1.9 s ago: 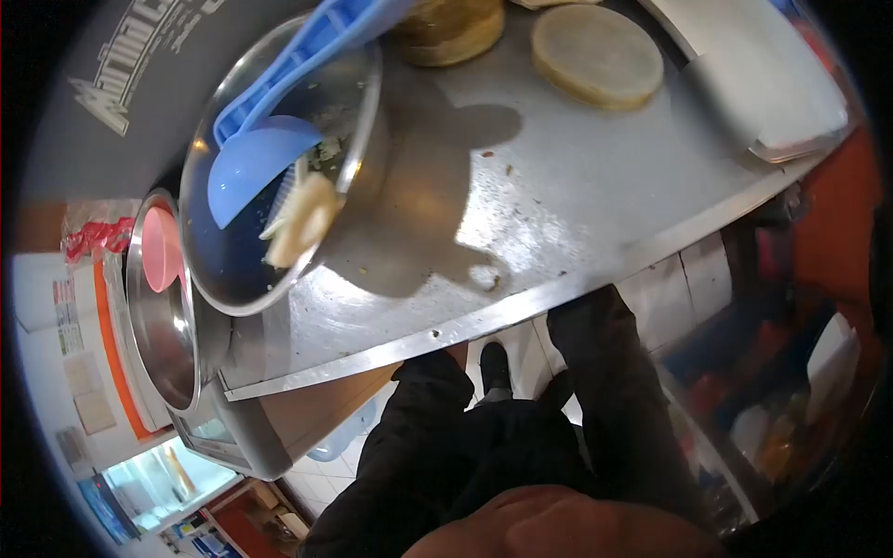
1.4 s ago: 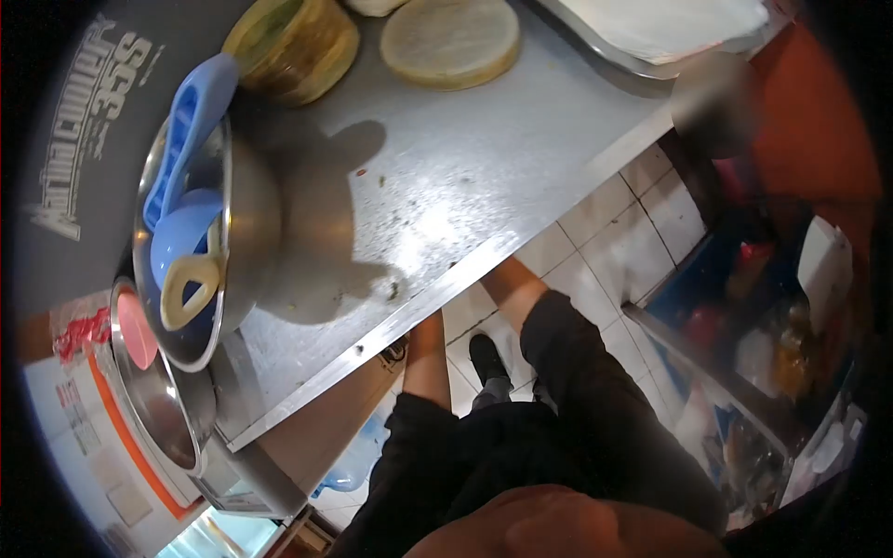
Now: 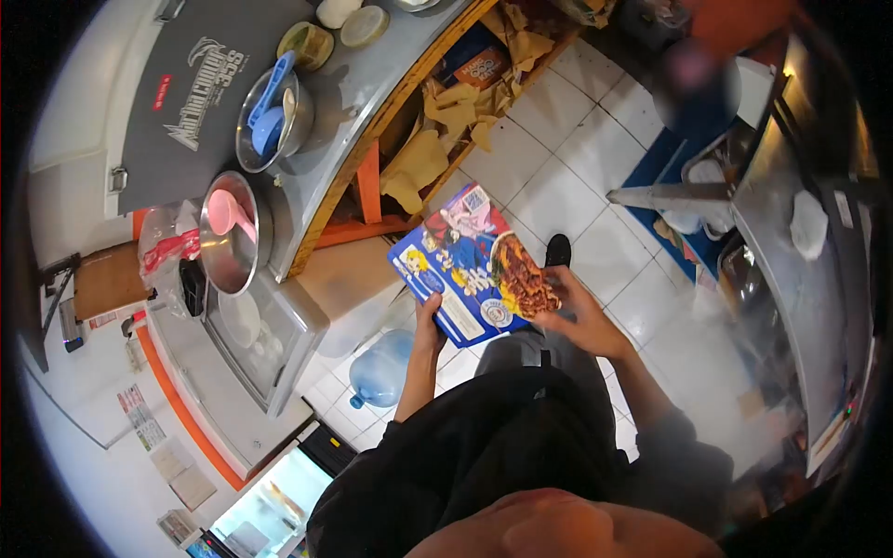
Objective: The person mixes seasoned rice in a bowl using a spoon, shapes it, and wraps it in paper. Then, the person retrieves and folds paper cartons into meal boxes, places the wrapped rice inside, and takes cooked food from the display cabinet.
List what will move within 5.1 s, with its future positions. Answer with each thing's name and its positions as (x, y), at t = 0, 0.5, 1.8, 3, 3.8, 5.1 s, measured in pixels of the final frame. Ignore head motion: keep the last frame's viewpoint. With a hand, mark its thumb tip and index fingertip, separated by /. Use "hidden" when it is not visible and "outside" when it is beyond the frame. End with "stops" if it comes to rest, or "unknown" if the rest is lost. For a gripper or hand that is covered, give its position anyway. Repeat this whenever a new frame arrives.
stack of flat blue cartons: (474, 268) (462, 431) (465, 510) (479, 513) (476, 495) (71, 433)
blue printed meal carton: hidden hidden (471, 555) outside (502, 539) (230, 228)
blue printed meal carton: hidden hidden outside outside outside (227, 220)
left hand: (438, 293)/(438, 274) (425, 452)/(440, 428) (409, 545)/(418, 511) (454, 551)/(441, 528) (426, 527)/(433, 500) (87, 464)/(81, 449)
right hand: (536, 312)/(545, 267) (486, 476)/(495, 469) outside outside outside (255, 276)/(261, 229)

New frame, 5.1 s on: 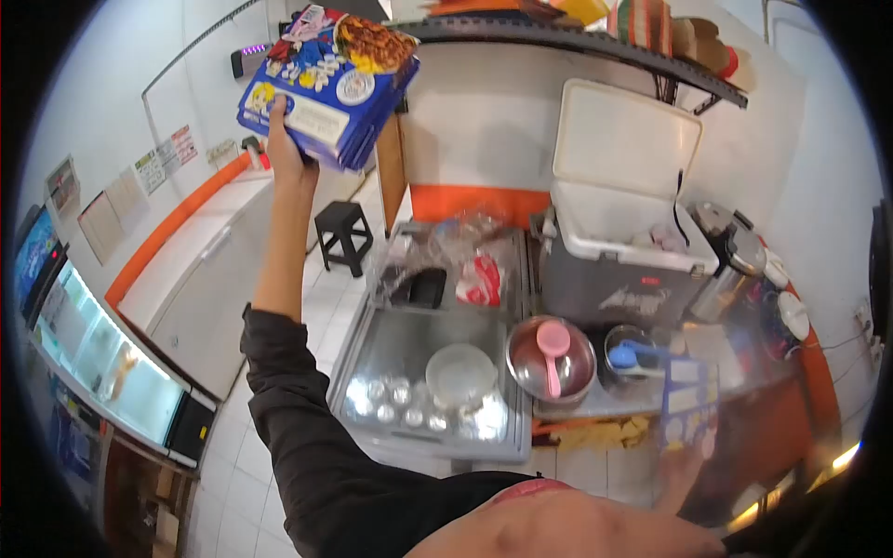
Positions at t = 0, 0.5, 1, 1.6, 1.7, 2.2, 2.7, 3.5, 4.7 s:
stack of flat blue cartons: (328, 84) (366, 8) (382, 12) (399, 8) (406, 7) (412, 9) hidden hidden hidden
blue printed meal carton: (678, 407) (687, 400) (659, 404) (658, 416) (669, 399) (685, 416) (653, 411) outside (669, 504)
blue printed meal carton: (698, 412) (705, 410) (679, 415) (676, 429) (666, 426) (675, 445) (657, 448) outside (672, 510)
left hand: (282, 98)/(294, 91) outside/(298, 23) (351, 2)/(331, 14) outside/(332, 14) outside/(338, 9) outside (641, 395)/(652, 389) outside (634, 504)/(655, 493)
right hand: (699, 435)/(690, 423) (694, 422)/(688, 417) (677, 423)/(674, 418) (672, 445)/(672, 441) (669, 441)/(672, 436) (684, 455)/(695, 454) (665, 464)/(674, 464) outside (703, 504)/(696, 502)

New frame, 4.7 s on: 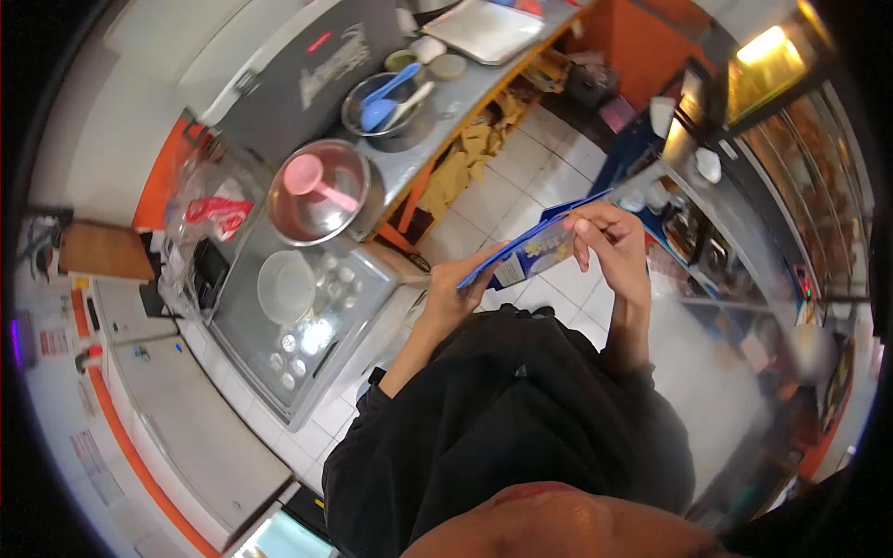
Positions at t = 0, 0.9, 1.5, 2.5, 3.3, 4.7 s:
blue printed meal carton: (530, 248) (361, 212) (307, 259) (265, 367) (255, 360) (225, 355)
blue printed meal carton: (541, 251) (393, 205) (342, 217) (252, 331) (247, 334) (220, 316)
left hand: (494, 270)/(502, 243) (353, 259)/(344, 241) (301, 272)/(301, 263) (244, 369)/(242, 362) (243, 375)/(231, 365) (210, 363)/(199, 356)
right hand: (576, 224)/(564, 225) (401, 124)/(391, 130) (333, 160)/(331, 169) (230, 294)/(245, 296) (180, 299)/(196, 300) (161, 297)/(169, 301)

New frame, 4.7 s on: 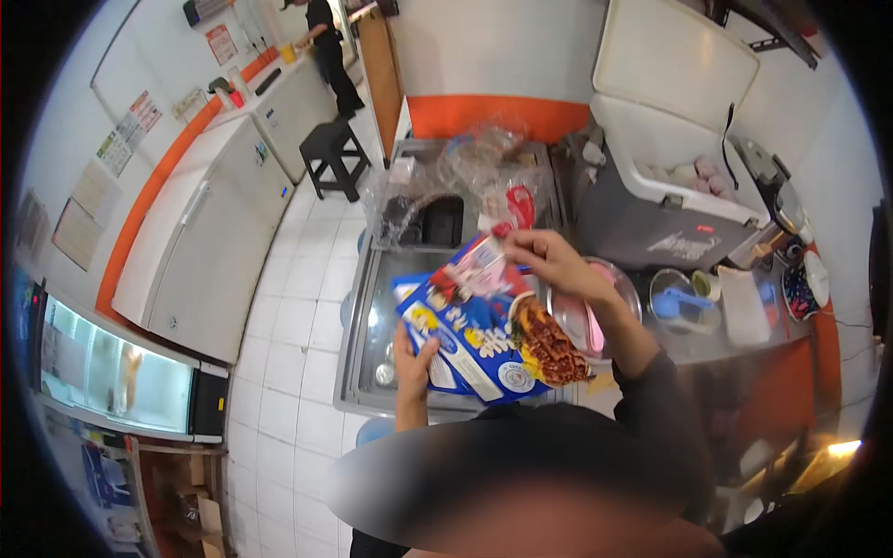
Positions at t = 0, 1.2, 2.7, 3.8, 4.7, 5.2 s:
blue printed meal carton: (458, 352) (329, 346) (772, 457) (778, 463) (730, 556) outside
blue printed meal carton: (491, 318) (341, 301) (711, 367) (745, 312) stops
left hand: (435, 338)/(415, 307) (318, 338)/(304, 337) (734, 373)/(733, 355) (771, 449)/(775, 444) (744, 544)/(748, 547) (745, 557)/(749, 552)
right hand: (509, 249)/(505, 261) outside (772, 469)/(770, 466) (778, 470)/(782, 473) outside outside

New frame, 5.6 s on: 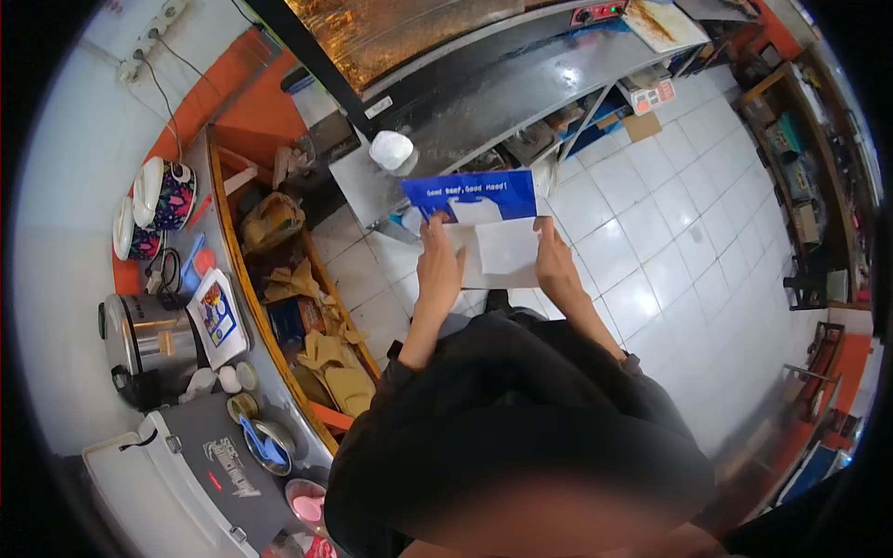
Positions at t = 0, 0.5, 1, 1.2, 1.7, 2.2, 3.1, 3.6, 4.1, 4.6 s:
blue printed meal carton: (477, 230) (462, 226) (310, 205) (327, 189) (407, 158) (516, 118) (618, 45) (622, 24) stops
paper-wrapped rice ball: (391, 151) (391, 151) (391, 151) (386, 131) (374, 169) (486, 109) (609, 34) hidden hidden hidden
left hand: (462, 248)/(445, 217) (423, 240)/(417, 216) (288, 243)/(281, 228) (290, 219)/(285, 203) (353, 173)/(355, 158) (460, 102)/(460, 93) (601, 41)/(591, 35) (457, 116)/(460, 111) (325, 344)/(321, 338) (221, 361)/(222, 356)
right hand: (547, 239)/(541, 223) (524, 230)/(504, 206) (373, 158)/(373, 127) (376, 139)/(379, 115) (390, 182)/(361, 143) (481, 112)/(503, 88) (612, 39)/(619, 21) (485, 70)/(482, 72) (316, 249)/(315, 257) (219, 311)/(210, 310)

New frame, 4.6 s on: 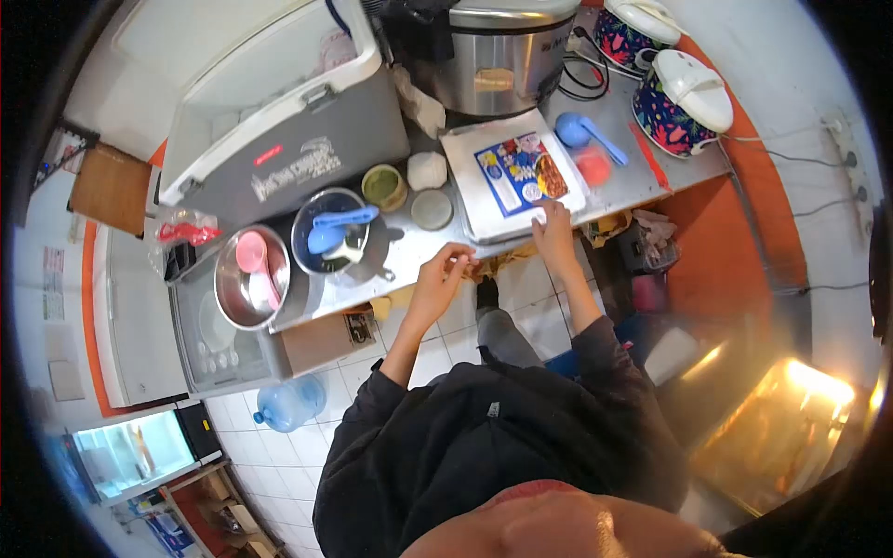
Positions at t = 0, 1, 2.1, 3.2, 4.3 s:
blue printed meal carton: (520, 173) (482, 141) (426, 394) (392, 531) (511, 545)
left hand: (469, 261)/(475, 258) (433, 152)/(452, 149) (395, 372)/(417, 351) (376, 541)/(384, 545) (536, 520)/(548, 518)
right hand: (535, 222)/(538, 205) (494, 175)/(509, 140) (398, 414)/(400, 404) (395, 529)/(406, 533) outside

